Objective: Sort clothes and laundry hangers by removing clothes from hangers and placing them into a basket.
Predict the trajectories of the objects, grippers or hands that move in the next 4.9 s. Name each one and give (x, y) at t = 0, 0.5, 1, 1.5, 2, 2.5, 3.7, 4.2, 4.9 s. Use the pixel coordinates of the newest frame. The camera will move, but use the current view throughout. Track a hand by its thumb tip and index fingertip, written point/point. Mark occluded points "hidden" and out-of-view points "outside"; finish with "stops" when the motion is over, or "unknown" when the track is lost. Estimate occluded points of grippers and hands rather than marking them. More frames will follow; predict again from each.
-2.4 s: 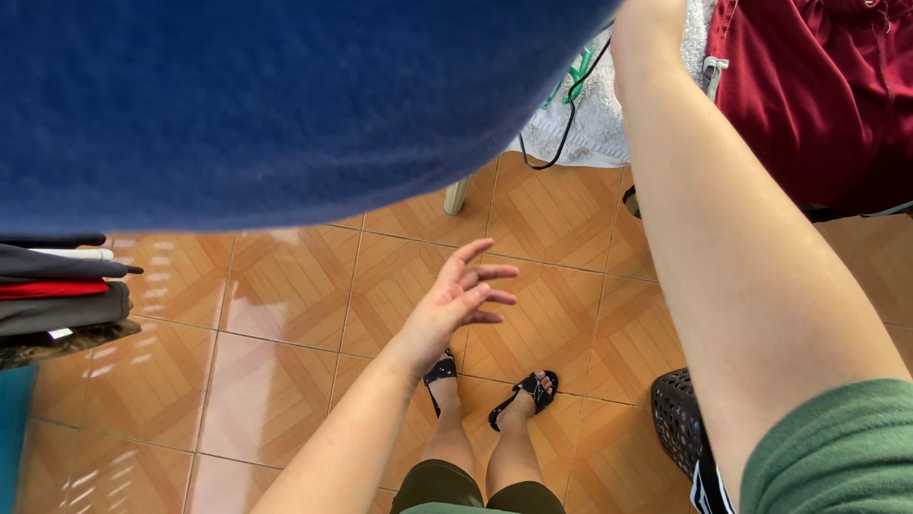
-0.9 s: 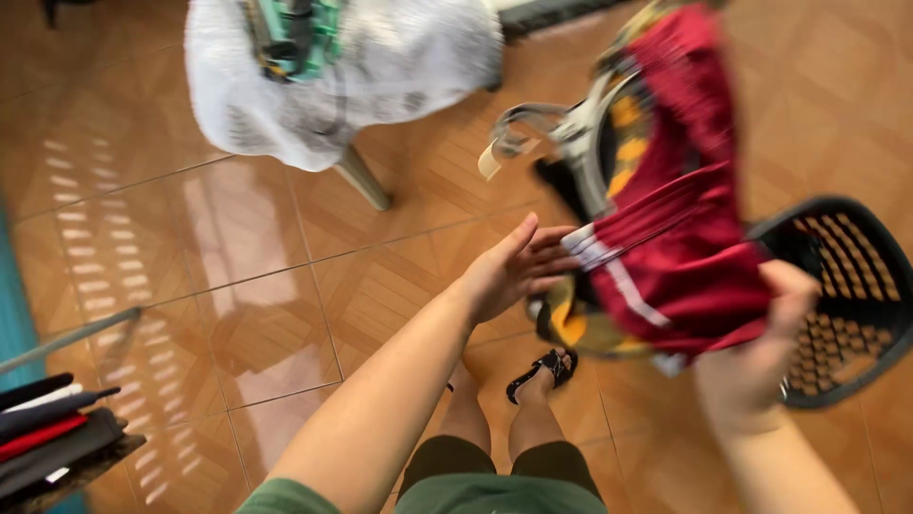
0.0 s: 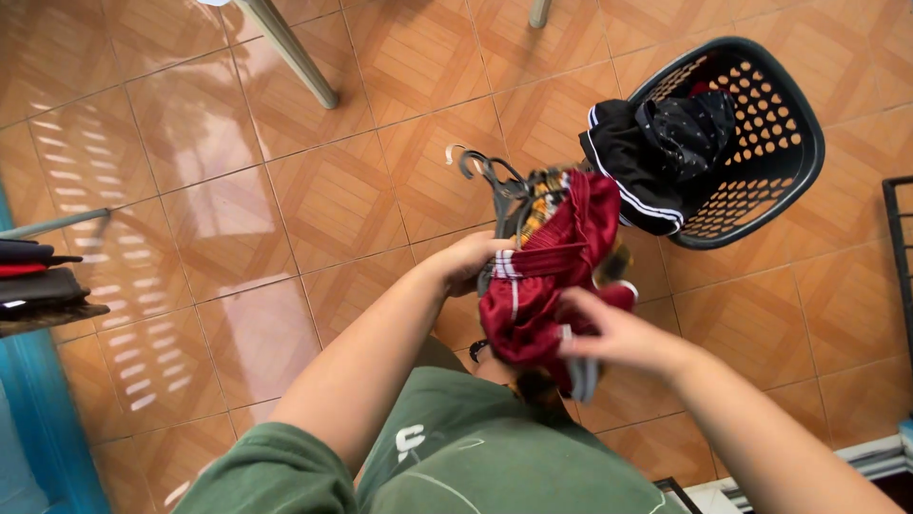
bundle of maroon, plaid and black shorts: (553, 271) (497, 230) (445, 274) (401, 298) (240, 430) (100, 458) (141, 440) (145, 448) (147, 449)
bunch of black hangers: (506, 207) (437, 193) (390, 235) (328, 275) (175, 415) (59, 391) (223, 322) (249, 341) (232, 342)
black laundry basket: (709, 143) (741, 87) (735, 137) (629, 196) (395, 259) (267, 268) outside stops
left hand: (522, 253)/(529, 258) (462, 265)/(474, 236) (414, 305)/(423, 279) (368, 350)/(370, 319) (240, 483)/(235, 455) (82, 489)/(80, 449) (135, 392)/(131, 336) (98, 367)/(113, 357) (113, 332)/(107, 307)
right hand: (573, 334)/(560, 299) (675, 192)/(722, 143) (690, 195)/(713, 164) (566, 294)/(558, 269) (419, 376)/(395, 360) (360, 298)/(346, 269) (264, 342)/(252, 320) (266, 363)/(284, 358) (241, 366)/(259, 365)

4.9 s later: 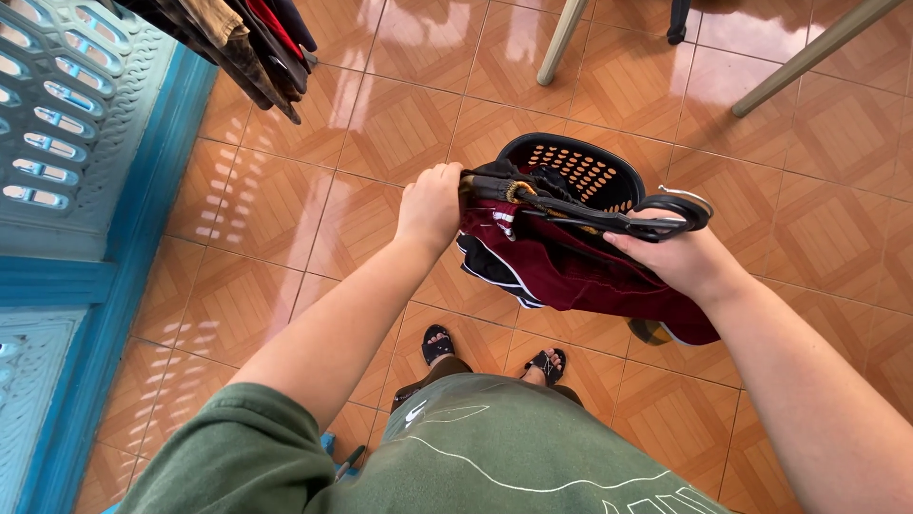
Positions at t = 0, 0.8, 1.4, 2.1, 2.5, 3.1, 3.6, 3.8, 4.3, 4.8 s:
bundle of maroon, plaid and black shorts: (571, 264) (585, 269) (582, 279) (592, 271) (579, 287) (543, 275) (554, 279) (552, 276) (542, 271) (552, 291)
bunch of black hangers: (606, 217) (672, 222) (632, 218) (652, 214) (637, 231) (621, 246) (665, 207) (656, 218) (675, 220) (642, 231)
left hand: (457, 193)/(463, 171) (406, 188)/(413, 189) (488, 219)/(495, 210) (486, 195)/(489, 150) (474, 213)/(480, 215) (442, 224)/(463, 221) (451, 231)/(468, 223) (440, 205)/(455, 201) (419, 199)/(430, 193) (493, 251)/(499, 248)
right hand: (608, 239)/(619, 243) (679, 249)/(678, 240) (641, 241)/(636, 236) (668, 236)/(663, 231) (660, 251)/(654, 250) (634, 262)/(640, 259) (677, 244)/(666, 244) (665, 253)/(661, 257) (678, 254)/(672, 261) (663, 249)/(658, 254)

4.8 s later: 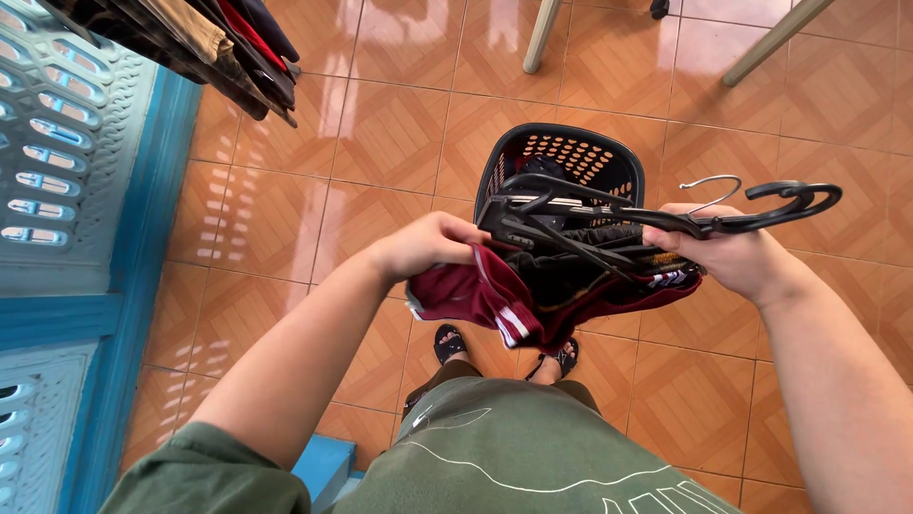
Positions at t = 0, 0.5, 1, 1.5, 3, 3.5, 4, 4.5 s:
bundle of maroon, plaid and black shorts: (542, 288) (568, 289) (561, 282) (556, 257) (531, 212) (478, 183) (524, 197) (674, 310)
bunch of black hangers: (628, 218) (630, 207) (798, 147) (779, 173) (629, 211) (645, 297) (655, 238) (606, 214)
left hand: (480, 254)/(486, 250) (484, 264)/(487, 242) (480, 268)/(482, 248) (519, 293)/(524, 280) (493, 149)/(523, 155) (445, 134)/(466, 139) (513, 179)/(499, 171) (470, 279)/(467, 278)
right hand: (650, 234)/(646, 240) (653, 237)/(648, 238) (767, 203)/(757, 219) (837, 169)/(807, 181) (638, 236)/(655, 232) (643, 310)/(645, 306) (665, 239)/(671, 241) (624, 203)/(631, 218)

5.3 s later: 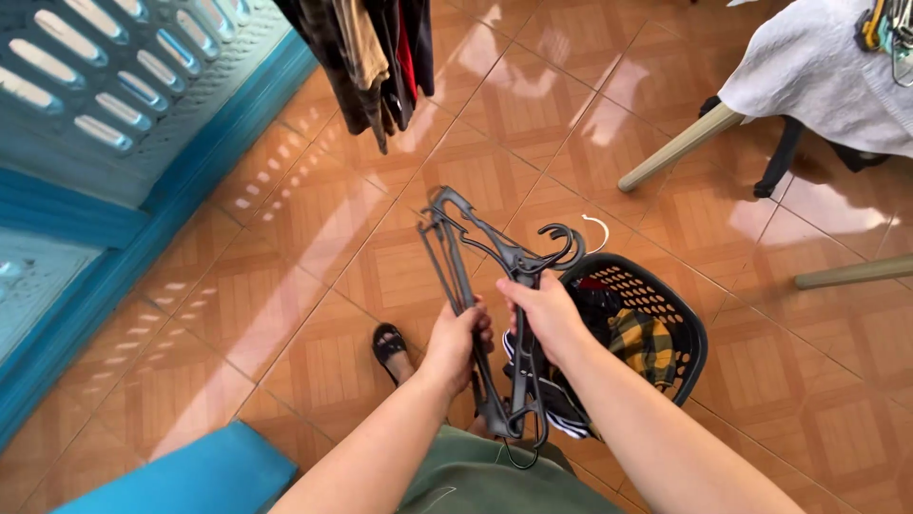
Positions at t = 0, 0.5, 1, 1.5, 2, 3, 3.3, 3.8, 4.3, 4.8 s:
bunch of black hangers: (499, 293) (532, 250) (729, 141) outside (895, 76) hidden hidden hidden hidden hidden
brown tie-dye top: (349, 64) (349, 64) (349, 64) (349, 64) (349, 64) (349, 64) (349, 64) (349, 64) outside outside
left hand: (480, 306)/(475, 301) (498, 264)/(503, 254) (441, 299)/(453, 292) (498, 252)/(505, 250) (520, 169)/(527, 170) (358, 77)/(379, 63) (294, 73)/(291, 49) (388, 121)/(322, 74) (398, 149)/(362, 124) (395, 160)/(362, 146)
right hand: (499, 282)/(511, 290) (538, 308)/(539, 314) (711, 186)/(712, 195) outside (892, 123)/outside (479, 6)/outside (323, 18)/outside (345, 28)/outside outside outside

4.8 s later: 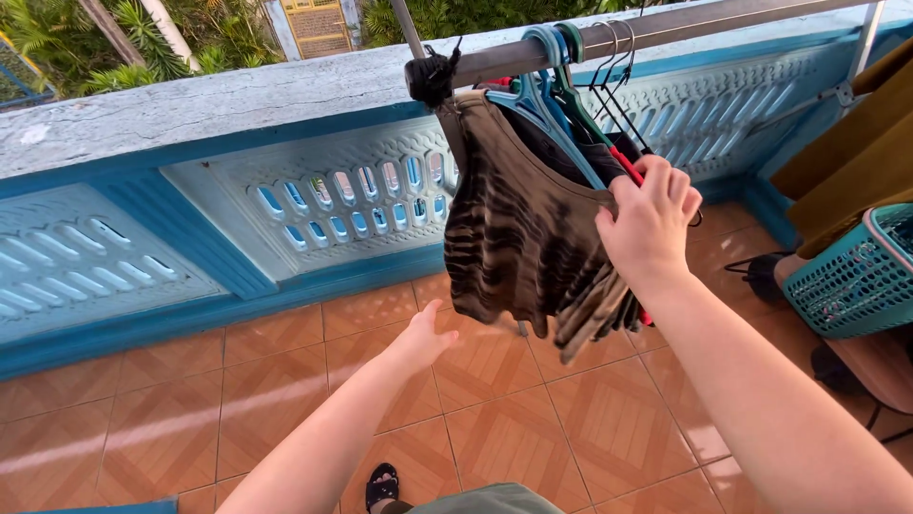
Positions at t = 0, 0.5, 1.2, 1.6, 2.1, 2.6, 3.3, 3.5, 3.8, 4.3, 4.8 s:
brown tie-dye top: (531, 228) (543, 281) (395, 417) (407, 414) outside outside outside outside outside outside outside
light blue plastic hanger: (542, 111) (545, 112) (456, 339) (470, 349) (613, 380) outside outside outside outside outside outside
left hand: (456, 336)/(437, 300) (448, 332)/(437, 306) (424, 381)/(444, 371) (377, 367)/(395, 386) (523, 402)/(537, 417) outside (568, 506)/outside outside outside outside outside/(629, 513)
right hand: (611, 210)/(616, 193) (593, 165)/(588, 150) (463, 419)/(465, 410) (503, 444)/(578, 440) outside outside outside outside outside outside outside

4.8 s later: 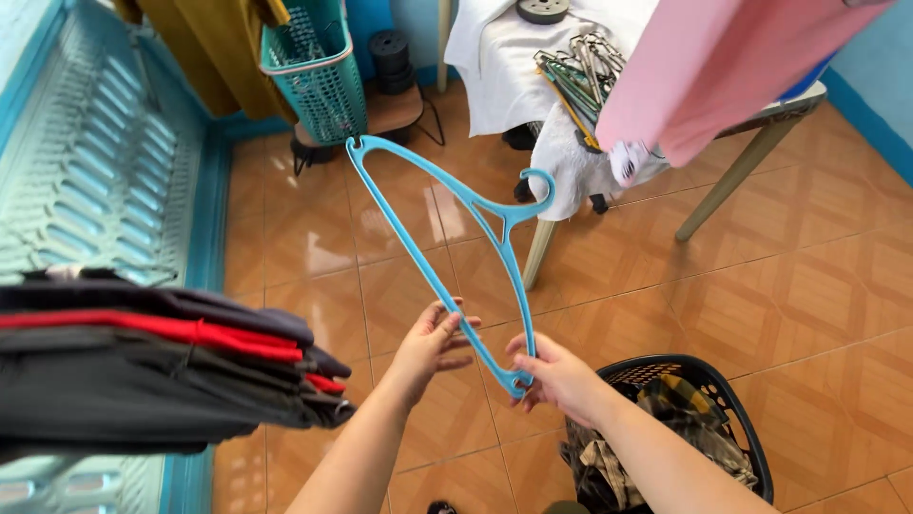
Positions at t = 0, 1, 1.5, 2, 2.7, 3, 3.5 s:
light blue plastic hanger: (478, 243) (584, 121) hidden hidden hidden hidden hidden
black shirts on blue and black hangers: (143, 393) (143, 393) (143, 393) (143, 393) outside outside (111, 513)
left hand: (452, 315)/(458, 305) (332, 274)/(337, 261) (278, 338)/(288, 316) (87, 463)/(94, 434) (66, 458)/(66, 431) (100, 462)/(105, 439) (71, 420)/(72, 410)
right hand: (520, 357)/(512, 352) (603, 170)/(619, 175) (426, 210)/(429, 179) (89, 431)/(57, 415) (30, 400)/(9, 382) (21, 384)/outside (186, 424)/(173, 410)

